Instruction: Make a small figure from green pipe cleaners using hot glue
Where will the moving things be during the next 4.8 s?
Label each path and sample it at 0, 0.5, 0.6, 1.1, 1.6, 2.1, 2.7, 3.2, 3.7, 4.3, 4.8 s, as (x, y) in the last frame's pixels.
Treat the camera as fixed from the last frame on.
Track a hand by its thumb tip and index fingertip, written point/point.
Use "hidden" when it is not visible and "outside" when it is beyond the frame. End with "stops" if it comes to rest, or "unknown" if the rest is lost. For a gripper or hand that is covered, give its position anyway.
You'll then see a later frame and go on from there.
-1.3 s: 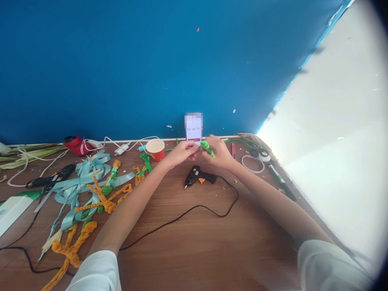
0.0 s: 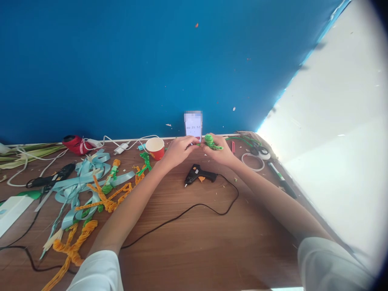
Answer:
green pipe cleaner figure: (210, 142) (211, 141) (212, 142) (208, 150) (212, 143) (207, 155) (211, 142) (203, 160) (214, 139) (213, 142) (207, 159)
left hand: (198, 146)/(199, 145) (198, 147)/(198, 147) (195, 148)/(197, 149) (199, 150)/(195, 154) (197, 147)/(198, 148) (200, 149)/(194, 151) (196, 146)/(199, 146) (199, 151)/(191, 152) (200, 146)/(200, 147) (202, 147)/(199, 154) (201, 148)/(193, 152)
right hand: (204, 146)/(204, 148) (204, 147)/(206, 150) (203, 147)/(206, 151) (202, 152)/(206, 156) (202, 147)/(203, 150) (204, 153)/(203, 155) (202, 147)/(205, 150) (203, 155)/(202, 157) (203, 144)/(205, 148) (203, 148)/(205, 151) (203, 152)/(204, 156)

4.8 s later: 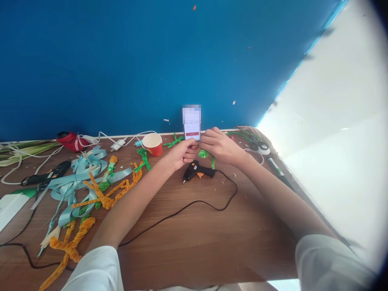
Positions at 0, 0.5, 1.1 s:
green pipe cleaner figure: (205, 154) (208, 131) (207, 133)
left hand: (199, 144)/(191, 148) (194, 134)/(193, 142) (194, 140)/(195, 143)
right hand: (202, 148)/(202, 151) (201, 136)/(199, 138) (199, 139)/(201, 141)

